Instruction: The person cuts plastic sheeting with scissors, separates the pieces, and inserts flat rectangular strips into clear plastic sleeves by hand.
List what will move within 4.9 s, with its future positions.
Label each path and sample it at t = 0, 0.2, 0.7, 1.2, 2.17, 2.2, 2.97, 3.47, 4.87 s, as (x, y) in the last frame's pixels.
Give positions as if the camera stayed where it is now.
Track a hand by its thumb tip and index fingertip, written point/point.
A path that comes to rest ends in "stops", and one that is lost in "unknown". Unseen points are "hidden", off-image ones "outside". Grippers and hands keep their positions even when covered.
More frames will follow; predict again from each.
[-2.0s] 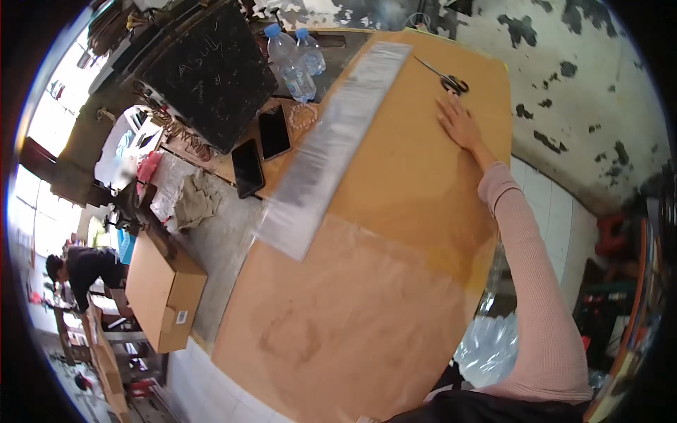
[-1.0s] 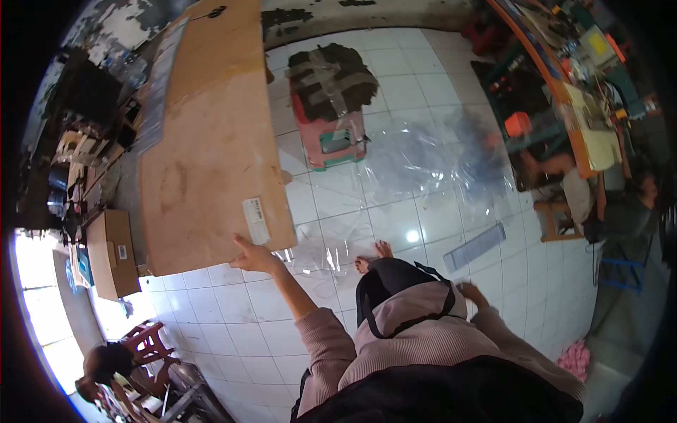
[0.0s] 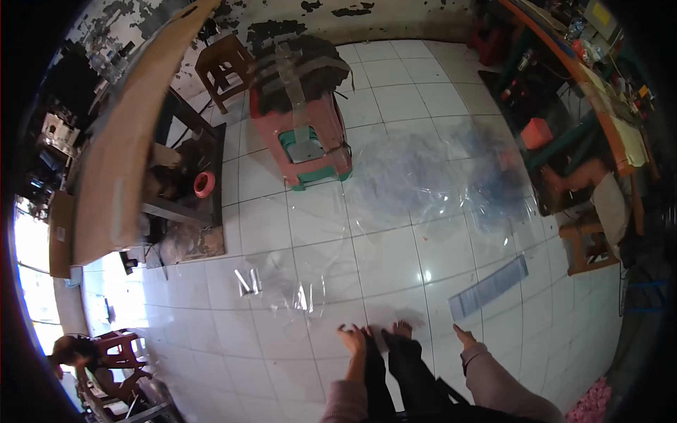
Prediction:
stack of long translucent plastic strips: (489, 289) (489, 289) (487, 287) (463, 285) outside outside hidden outside (112, 383)
left hand: (352, 326)/(342, 326) (389, 313)/(380, 308) (411, 302)/(406, 289) (411, 313)/(406, 304) (288, 420)/(314, 404) (280, 417)/(304, 400) unknown
right hand: (452, 325)/(466, 334) (445, 308)/(460, 315) (452, 297)/(472, 308) (439, 300)/(443, 290) outside outside (363, 292)/(366, 287) (386, 334)/(391, 330) (303, 238)/(308, 233)

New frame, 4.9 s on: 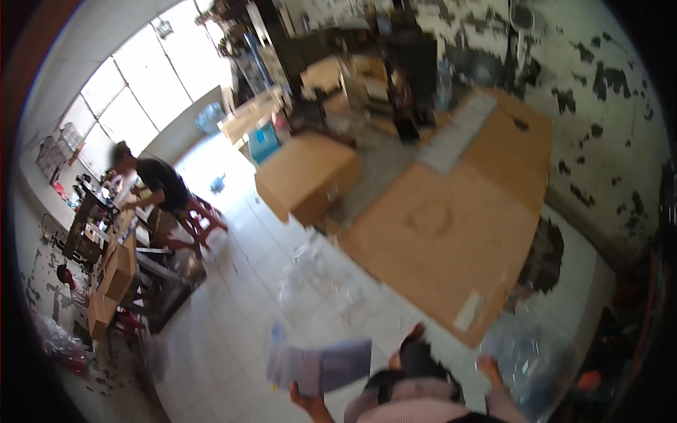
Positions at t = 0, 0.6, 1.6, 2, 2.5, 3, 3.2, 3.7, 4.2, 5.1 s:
stack of long translucent plastic strips: (315, 364) (290, 341) (459, 237) (446, 248) (439, 254) (443, 253) (448, 255) (448, 253) (436, 249) (417, 233)
small yellow tape scrap: hidden (260, 361) (439, 222) (446, 248) hidden hidden hidden hidden hidden hidden
left hand: (291, 385)/(291, 369) (280, 376)/(277, 357) (437, 221)/(439, 219) (459, 234)/(458, 216) (449, 211)/(449, 209) (309, 253)/(308, 248) (274, 319)/(272, 314) (333, 257)/(339, 256) (349, 253)/(339, 237) (368, 225)/(353, 216)
right hand: (476, 361)/(478, 359) (382, 330)/(375, 330) (526, 245)/(524, 242) (513, 259)/(522, 265) (513, 259)/(523, 263) (519, 263)/(519, 263) (536, 267)/(533, 268) (529, 262)/(526, 262) (520, 287)/(523, 299) (381, 244)/(371, 195)

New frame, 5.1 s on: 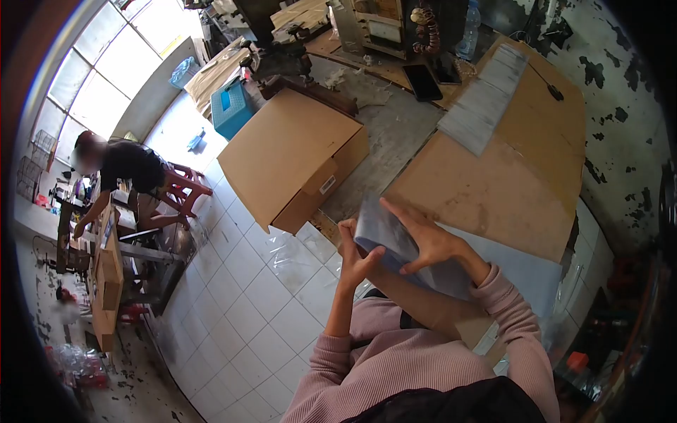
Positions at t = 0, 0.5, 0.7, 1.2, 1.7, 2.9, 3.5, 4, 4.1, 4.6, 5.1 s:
stack of long translucent plastic strips: (450, 262) (454, 261) (467, 261) (470, 268) (479, 282) (489, 306) (499, 272) (498, 292) (490, 306) (511, 392) (523, 331)
left hand: (383, 248)/(359, 225) (379, 250)/(366, 235) (353, 258)/(368, 240) (363, 246)/(354, 228) (366, 256)/(360, 241) outside (278, 416)/(275, 419) (435, 375)/(426, 362) (431, 390)/(416, 373) outside (436, 376)/(437, 339)
right hand: (400, 274)/(386, 201) (403, 269)/(389, 201) (401, 274)/(405, 220) (545, 315)/(541, 308) (546, 301)/(542, 292) (565, 315)/(567, 298) (573, 218)/(568, 199) (552, 212)/(545, 190) (543, 217)/(543, 183) (523, 362)/(533, 350) (633, 231)/(618, 222)

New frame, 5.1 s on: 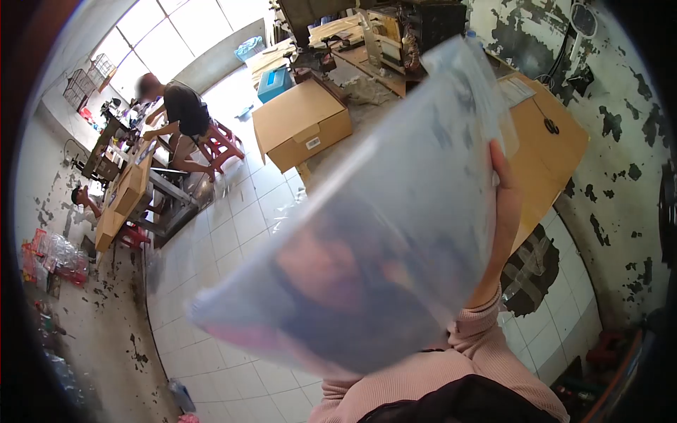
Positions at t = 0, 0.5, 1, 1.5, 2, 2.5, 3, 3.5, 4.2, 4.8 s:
stack of long translucent plastic strips: (381, 233) (428, 252) (430, 234) (459, 208) (507, 193) (463, 225) (465, 218) (473, 205) (496, 207) (460, 227)
left hand: (319, 273)/(337, 253) (327, 288)/(348, 272) (360, 267)/(367, 259) (416, 270)/(380, 252) (331, 305)/(331, 302) (314, 313)/(307, 309) (410, 257)/(391, 254) (432, 233)/(428, 231) (285, 342)/(284, 337) (300, 291)/(292, 291)
right hand: (492, 150)/(463, 137) (484, 212)/(473, 208) (451, 251)/(468, 223) (476, 214)/(481, 200) (546, 173)/(527, 168) (520, 192)/(511, 191) (496, 221)/(518, 207) (474, 230)/(475, 214) (571, 165)/(587, 132) (510, 184)/(504, 186)

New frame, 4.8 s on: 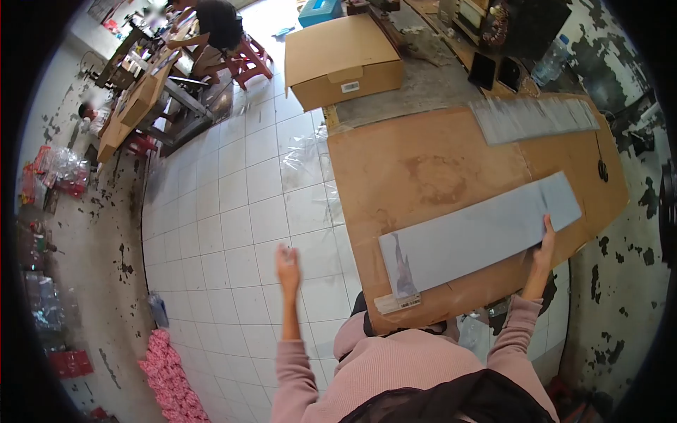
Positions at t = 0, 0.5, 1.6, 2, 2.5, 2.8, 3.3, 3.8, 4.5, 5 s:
stack of long translucent plastic strips: (481, 233) (485, 227) (467, 233) (516, 246) (487, 232) (492, 225) (485, 232) (485, 236) (574, 198) (489, 229)
left hand: (294, 250)/(285, 245) (365, 268)/(358, 281) (317, 288)/(319, 297) (252, 307)/(249, 309) (370, 257)/(358, 256) (367, 261)/(360, 268) (359, 261)/(343, 250) (409, 257)/(404, 252) (318, 285)/(321, 280) (262, 291)/(249, 290)
right hand: (549, 215)/(540, 211) (415, 289)/(416, 251) (484, 256)/(487, 231) (632, 239)/(624, 221) (557, 220)/(545, 224) (484, 249)/(497, 221) (416, 280)/(406, 264) (450, 269)/(450, 255) (571, 250)/(574, 229) (559, 221)/(554, 217)

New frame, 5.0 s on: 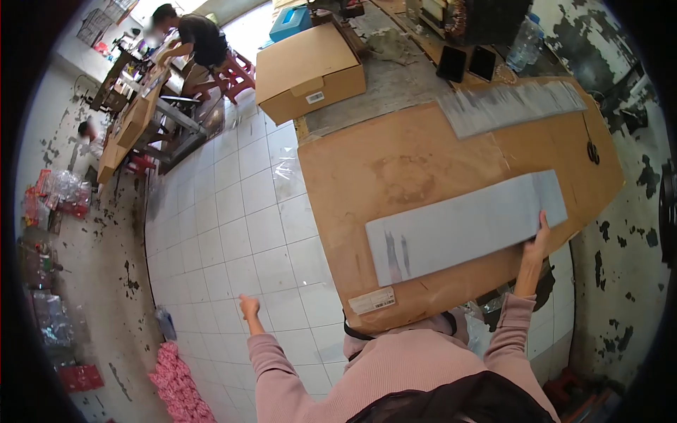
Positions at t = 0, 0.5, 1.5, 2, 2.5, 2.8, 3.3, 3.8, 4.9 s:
stack of long translucent plastic strips: (471, 224) (468, 218) (526, 242) (464, 228) (460, 226) (459, 222) (459, 208) (516, 228) (456, 226)
left hand: (254, 297)/(242, 297) (382, 253)/(374, 252) (279, 287)/(282, 285) (288, 258)/(275, 252) (345, 269)/(330, 275) (333, 270)/(329, 275) (290, 285)/(290, 286) (228, 311)/(226, 312) (354, 285)/(342, 281)
right hand: (544, 210)/(539, 206) (482, 239)/(504, 218) (576, 233)/(557, 213) (537, 210)/(529, 207) (367, 289)/(380, 243) (376, 272)/(369, 248) (476, 230)/(481, 219) (613, 211)/(614, 199) (379, 286)/(358, 275)

